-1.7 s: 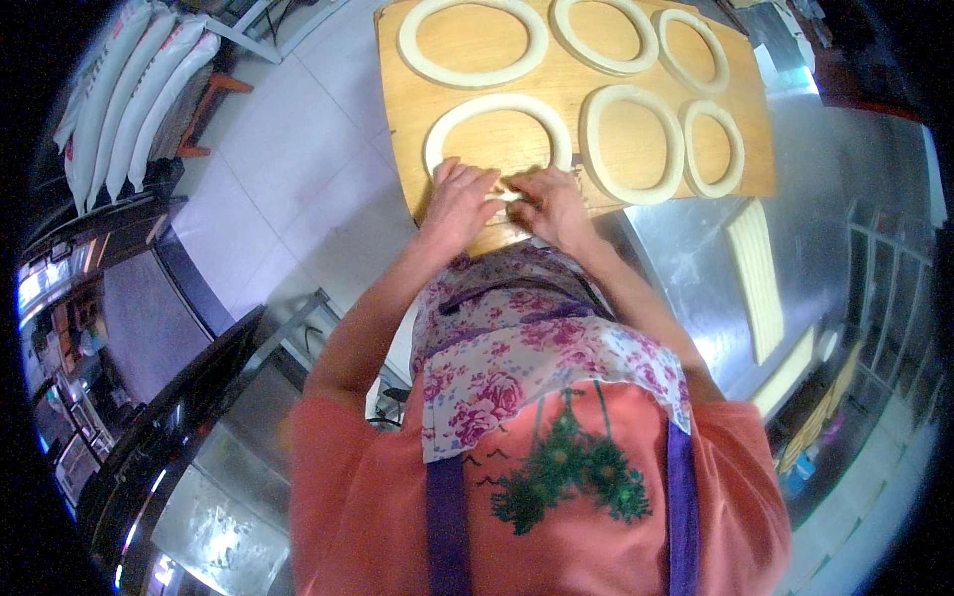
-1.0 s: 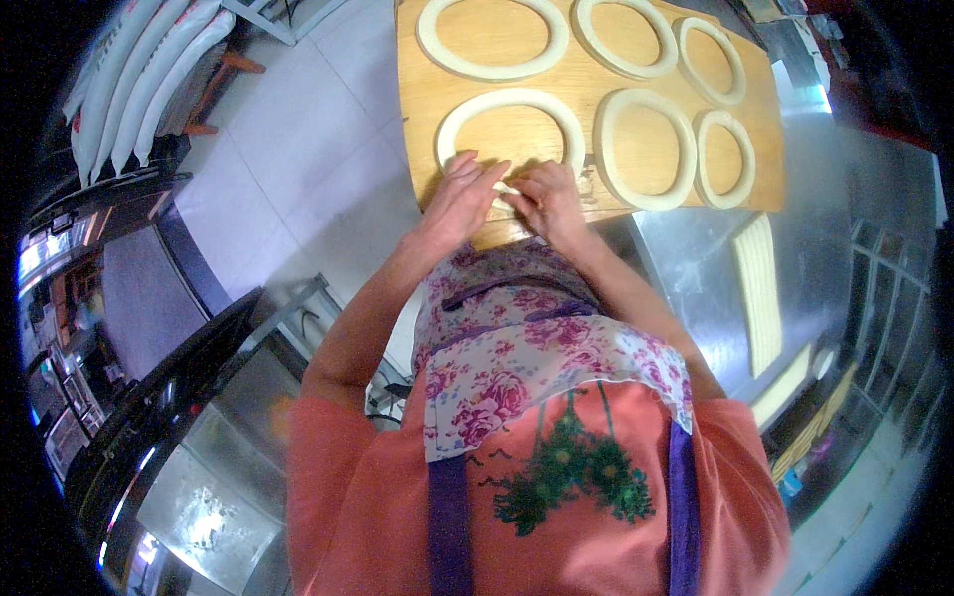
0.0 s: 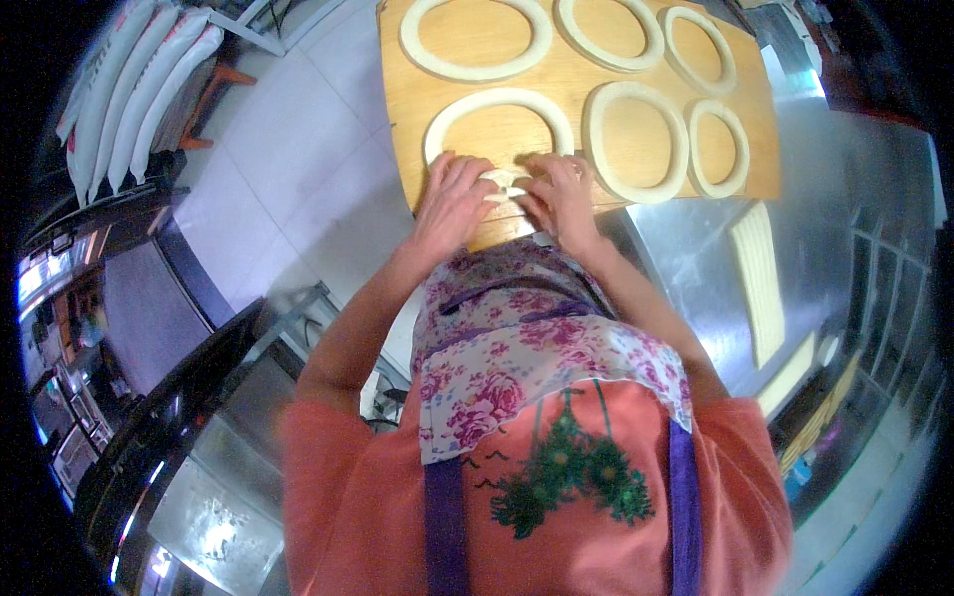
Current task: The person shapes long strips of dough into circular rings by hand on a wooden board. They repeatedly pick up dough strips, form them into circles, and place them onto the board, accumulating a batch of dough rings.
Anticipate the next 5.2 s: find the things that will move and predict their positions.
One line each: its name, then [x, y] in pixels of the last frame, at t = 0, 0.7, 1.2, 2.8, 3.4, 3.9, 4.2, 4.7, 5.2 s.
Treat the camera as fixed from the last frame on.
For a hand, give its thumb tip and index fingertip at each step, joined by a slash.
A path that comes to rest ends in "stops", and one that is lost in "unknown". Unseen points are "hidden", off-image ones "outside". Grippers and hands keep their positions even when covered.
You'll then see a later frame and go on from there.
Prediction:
pale dough ring: [499, 142] [501, 142] [502, 140] [502, 140] [505, 137] [505, 139] [503, 141] [506, 146] [514, 117]
left hand: [493, 207]/[491, 189] [503, 204]/[503, 191] [482, 204]/[491, 189] [478, 190]/[511, 146] [516, 187]/[523, 162] [521, 184]/[520, 167] [516, 207]/[529, 180] [464, 166]/[444, 131] [452, 144]/[443, 107]
right hand: [525, 199]/[524, 181] [521, 202]/[512, 190] [507, 205]/[515, 186] [506, 209]/[506, 194] [544, 207]/[543, 189] [581, 181]/[576, 166] [577, 158]/[579, 137] [554, 121]/[564, 110] [581, 123]/[588, 102]

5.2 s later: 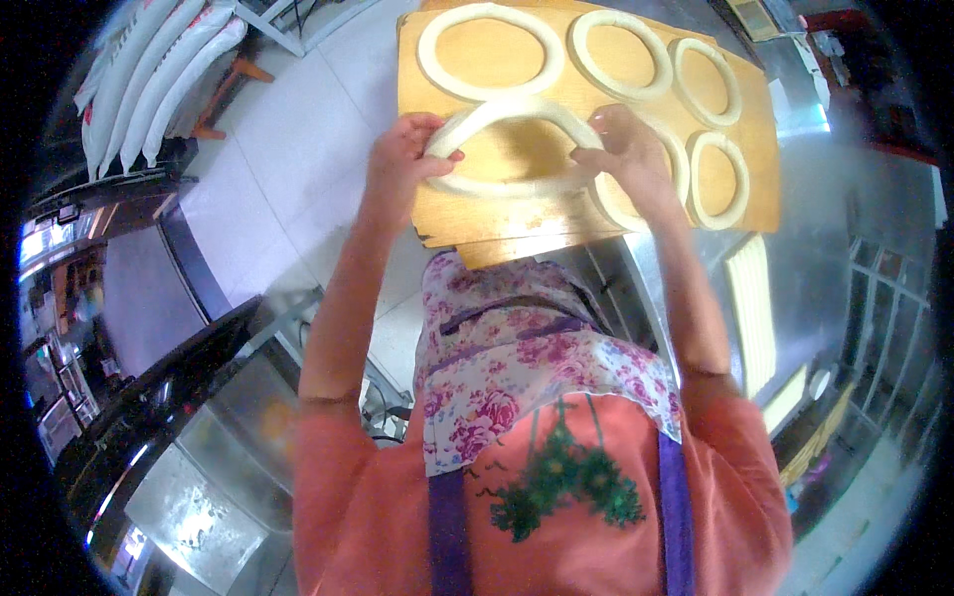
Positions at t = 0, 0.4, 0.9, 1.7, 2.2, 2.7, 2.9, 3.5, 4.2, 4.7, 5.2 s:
pale dough ring: [513, 146] [493, 184] [493, 188] [496, 192] [494, 193] [494, 194] [495, 195] [499, 186] stops
left hand: [450, 169]/[444, 131] [417, 178]/[433, 159] [485, 145]/[486, 125] [487, 144]/[484, 137] [476, 151]/[482, 136] [471, 154]/[483, 134] [472, 154]/[484, 133] [497, 145]/[499, 122] [461, 164]/[455, 127] [457, 188]/[443, 142] [462, 149]/[452, 127]
right hand: [578, 157]/[587, 135] [555, 189]/[555, 171] [505, 144]/[507, 126] [506, 145]/[502, 132] [497, 146]/[501, 134] [503, 139]/[501, 134] [503, 134]/[501, 135] [524, 146]/[530, 126] [475, 249]/[470, 217] [541, 238]/[531, 208] [540, 147]/[549, 128]

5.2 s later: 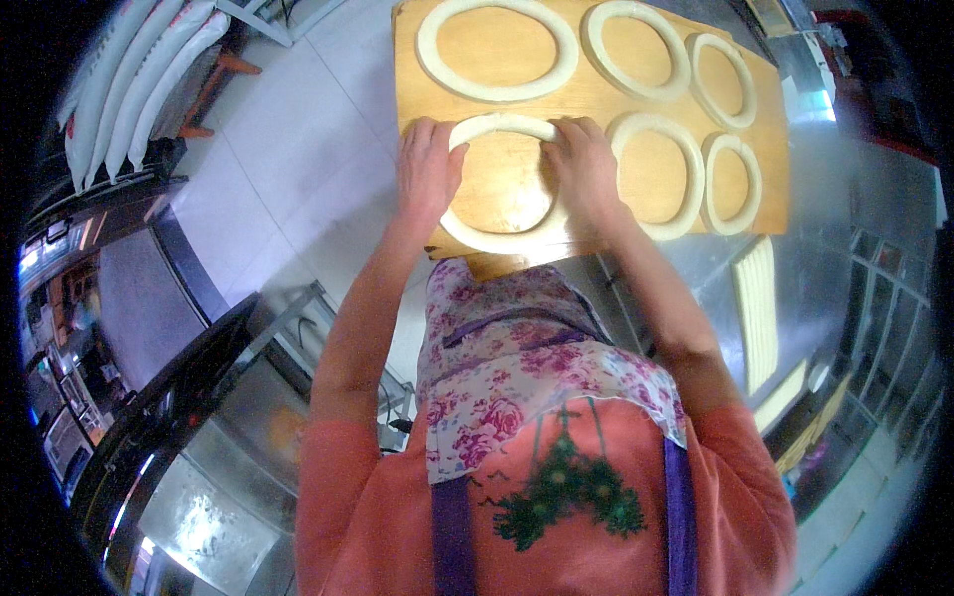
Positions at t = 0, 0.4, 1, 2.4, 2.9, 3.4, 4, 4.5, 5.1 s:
pale dough ring: [504, 182] [507, 184] [479, 186] [751, 228] [791, 184] [795, 196] stops
wooden board with dough rings: [593, 115] [593, 115] [596, 122] [789, 224] [814, 222] stops
thin wooden board: hidden hidden hidden [747, 141] [747, 141] [653, 112] [642, 119] [538, 96] [539, 82]
left hand: [464, 150]/[454, 127] [474, 168]/[457, 125] [386, 169]/[389, 164] [767, 177]/[746, 168] [796, 146]/[774, 129] [414, 186]/[395, 175] [308, 198]/[322, 195] [297, 179]/[309, 180] [689, 286]/[710, 263]
right hand: [548, 149]/[558, 127] [539, 161]/[556, 125] [625, 244]/[622, 238] [776, 302]/[782, 281] [801, 266]/[803, 263] [773, 235]/[769, 226] [769, 205]/[767, 196] [675, 242]/[679, 229] [715, 341]/[732, 331]

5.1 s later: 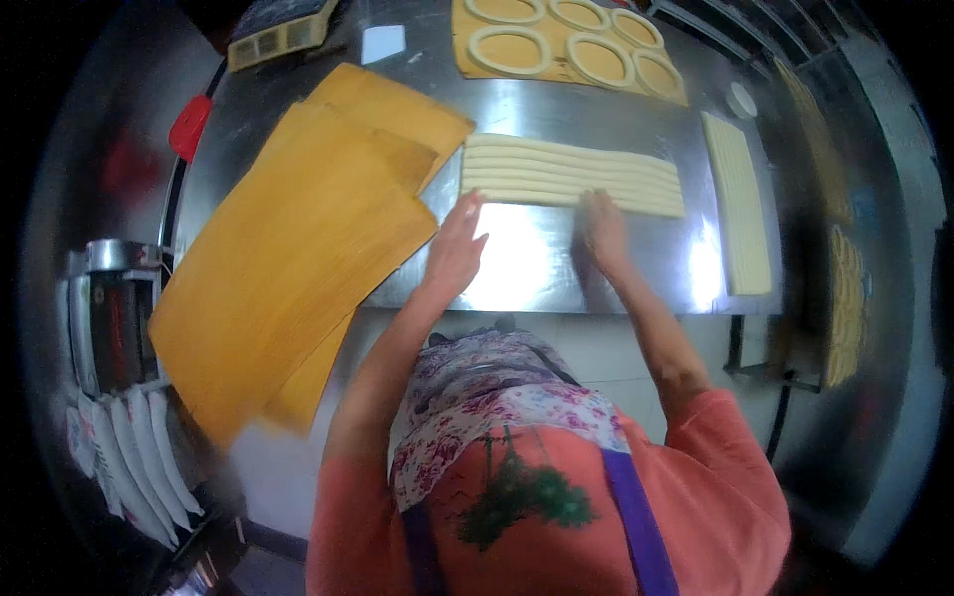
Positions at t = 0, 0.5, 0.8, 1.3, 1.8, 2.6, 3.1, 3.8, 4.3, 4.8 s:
long dough strip: [571, 200] [564, 219] [570, 221] [582, 221] [569, 228] [295, 122] [306, 127] [306, 144] [311, 152] [312, 152]
left hand: [481, 234]/[472, 201] [529, 247]/[526, 214] [506, 231]/[500, 198] [493, 244]/[496, 216] [483, 244]/[482, 227] [264, 189]/[253, 191] [279, 173]/[266, 173] [288, 211]/[291, 193] [310, 187]/[311, 177] [317, 182]/[317, 175]
right hand: [589, 219]/[590, 195] [577, 254]/[585, 222] [631, 235]/[642, 208] [646, 260]/[648, 234] [667, 251]/[662, 237] [380, 128]/[383, 119] [348, 139]/[361, 129] [353, 183]/[339, 172] [316, 184]/[318, 167] [335, 178]/[321, 159]

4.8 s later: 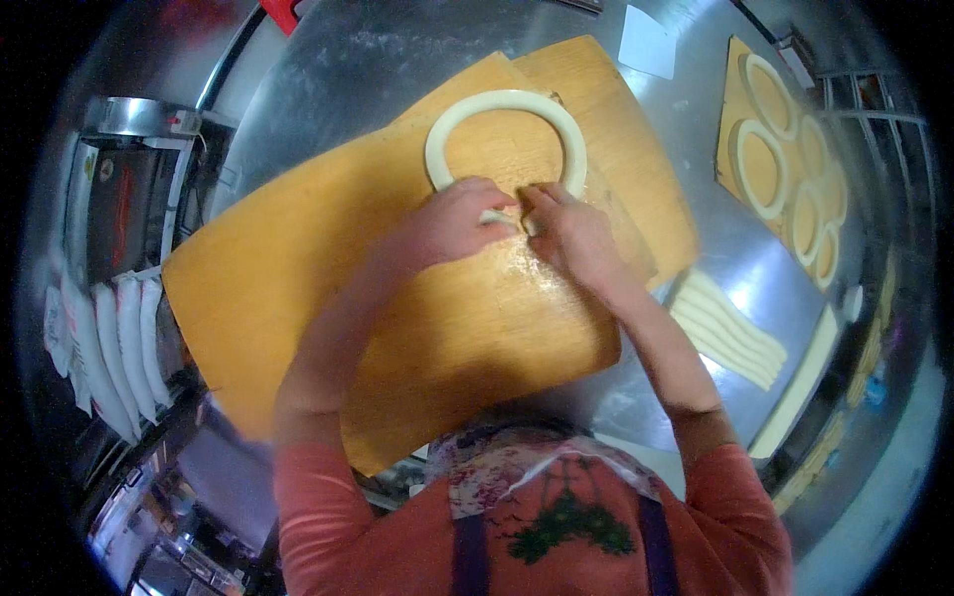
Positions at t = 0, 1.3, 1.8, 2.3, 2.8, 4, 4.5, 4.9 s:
left hand: [507, 227]/[506, 209] [506, 235]/[507, 208] [507, 207]/[507, 196] [512, 212]/[511, 202] [508, 218]/[512, 198] [502, 225]/[500, 206] stops
right hand: [535, 235]/[526, 192] [544, 219]/[536, 200] [536, 208]/[534, 195] [532, 210]/[532, 201] [532, 220]/[529, 204] [536, 221]/[533, 205] [531, 222]/[524, 207] [525, 227]/[528, 206]

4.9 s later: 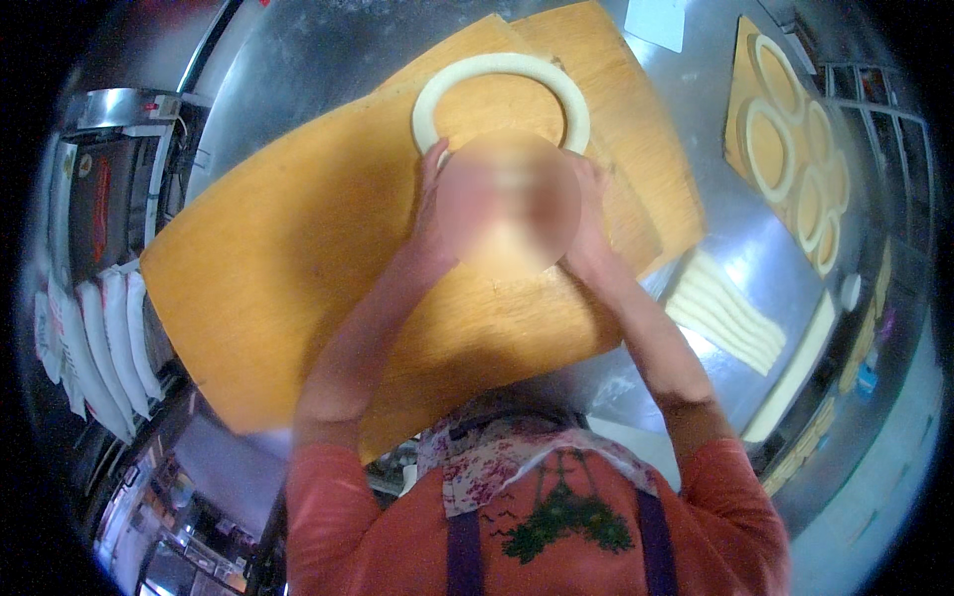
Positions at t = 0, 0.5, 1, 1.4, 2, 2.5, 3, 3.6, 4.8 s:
long dough strip: [501, 118] [502, 122] [504, 120] [507, 123] [508, 131] [514, 128] [459, 120] [498, 146] [496, 149]
left hand: [504, 198]/[506, 178] [477, 196]/[479, 176] [479, 177]/[502, 135] [518, 181]/[527, 135] [520, 259]/[534, 208] [450, 117]/[446, 91] [404, 122]/[407, 97] [487, 100]/[488, 79] [495, 88]/[499, 78]
right hand: [524, 199]/[527, 176] [514, 204]/[517, 189] [513, 205]/[519, 191] [537, 220]/[532, 205] [584, 130]/[593, 127] [578, 102]/[590, 93] [600, 132]/[599, 124] [542, 103]/[546, 77] [502, 104]/[517, 86]

